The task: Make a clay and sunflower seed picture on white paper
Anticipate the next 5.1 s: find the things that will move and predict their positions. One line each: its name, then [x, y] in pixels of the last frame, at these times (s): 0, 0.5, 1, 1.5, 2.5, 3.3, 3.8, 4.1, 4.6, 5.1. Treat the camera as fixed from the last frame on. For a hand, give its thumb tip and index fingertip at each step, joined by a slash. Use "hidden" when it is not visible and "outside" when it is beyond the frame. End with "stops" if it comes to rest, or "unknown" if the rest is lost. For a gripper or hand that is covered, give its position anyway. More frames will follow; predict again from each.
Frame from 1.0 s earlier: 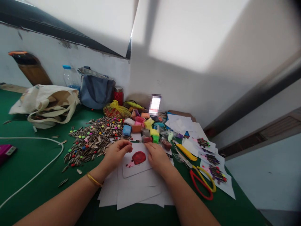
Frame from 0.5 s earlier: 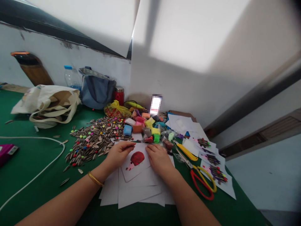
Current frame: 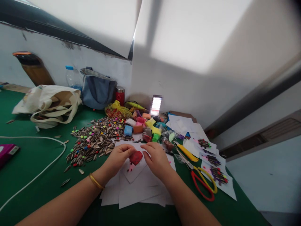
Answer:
left hand: [137, 149]/[136, 153] [143, 155]/[141, 147] [131, 151]/[138, 145] [128, 155]/[137, 147] [129, 154]/[136, 146] [128, 154]/[138, 149] [129, 153]/[139, 150] [129, 152]/[137, 148] stops
right hand: [144, 152]/[140, 146] [138, 159]/[137, 156] [167, 141]/[166, 139] [150, 152]/[148, 151] [147, 156]/[146, 157] [147, 155]/[145, 154] [149, 154]/[146, 153] [146, 151]/[145, 150] [148, 155]/[143, 148] [147, 155]/[141, 152]

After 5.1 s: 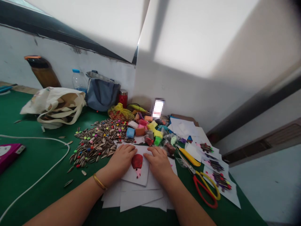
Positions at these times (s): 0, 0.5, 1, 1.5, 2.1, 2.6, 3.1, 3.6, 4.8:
left hand: [132, 155]/[138, 151] [132, 155]/[138, 151] [132, 155]/[138, 152] [132, 155]/[138, 151] [132, 155]/[138, 152] [142, 158]/[143, 155] [144, 159]/[144, 159] [142, 160]/[142, 161] [143, 162]/[147, 162]
right hand: [149, 157]/[143, 154] [150, 158]/[144, 154] [151, 158]/[145, 152] [152, 158]/[145, 152] [147, 152]/[146, 150] [145, 157]/[144, 157] [146, 159]/[144, 158] [145, 160]/[142, 161] [148, 153]/[146, 152]

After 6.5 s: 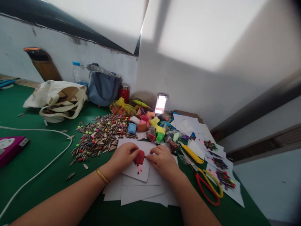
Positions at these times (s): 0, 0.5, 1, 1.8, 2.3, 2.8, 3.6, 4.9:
small brown clay piece: hidden hidden hidden hidden [144, 154] [146, 155] [145, 160] [146, 160]
left hand: [139, 151]/[140, 152] [139, 150]/[139, 152] [139, 150]/[140, 153] [139, 151]/[140, 152] [143, 155]/[142, 155] [145, 158]/[145, 157] [140, 150]/[139, 148] [141, 161]/[145, 161]
right hand: [150, 159]/[146, 159] [149, 160]/[145, 159] [150, 160]/[144, 156] [152, 159]/[145, 155] [144, 156]/[142, 155] [146, 154]/[147, 156] [147, 161]/[147, 161] [148, 162]/[147, 161]

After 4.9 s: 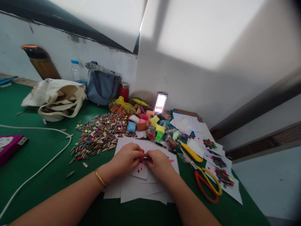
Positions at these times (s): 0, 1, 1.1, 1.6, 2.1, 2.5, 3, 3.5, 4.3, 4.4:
left hand: [141, 159]/[144, 160] [140, 160]/[147, 158] [139, 159]/[145, 160] [138, 158]/[143, 160] [141, 161]/[143, 144] [139, 170]/[146, 145] stops
right hand: [147, 160]/[146, 160] [154, 167]/[147, 160] [154, 168]/[147, 160] [152, 167]/[144, 158] [152, 162]/[144, 156] [146, 157]/[146, 155] [148, 156]/[147, 155] [148, 159]/[145, 156] stops

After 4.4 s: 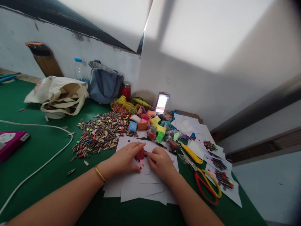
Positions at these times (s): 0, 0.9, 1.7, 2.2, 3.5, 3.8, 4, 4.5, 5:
right hand: [149, 158]/[145, 154] [148, 153]/[146, 154] [153, 158]/[146, 154] [153, 159]/[146, 155] [154, 163]/[144, 158] [156, 161]/[147, 157] [156, 161]/[147, 157] [153, 160]/[145, 154] [156, 156]/[149, 149]

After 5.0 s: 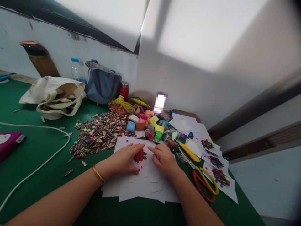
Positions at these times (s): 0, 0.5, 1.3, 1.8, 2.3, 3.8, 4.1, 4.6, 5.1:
pink plastic sculpting tool: hidden [162, 160] [162, 160] [161, 153] [160, 154] [151, 156] stops
left hand: [137, 173]/[146, 145] [141, 170]/[147, 154] [138, 170]/[146, 146] [144, 176]/[148, 155] [142, 165]/[144, 150] [143, 167]/[146, 152] stops
right hand: [154, 156]/[148, 149] [168, 146]/[162, 142] [162, 156]/[161, 155] [161, 153]/[157, 152] [160, 154]/[157, 152] [153, 157]/[152, 158] stops

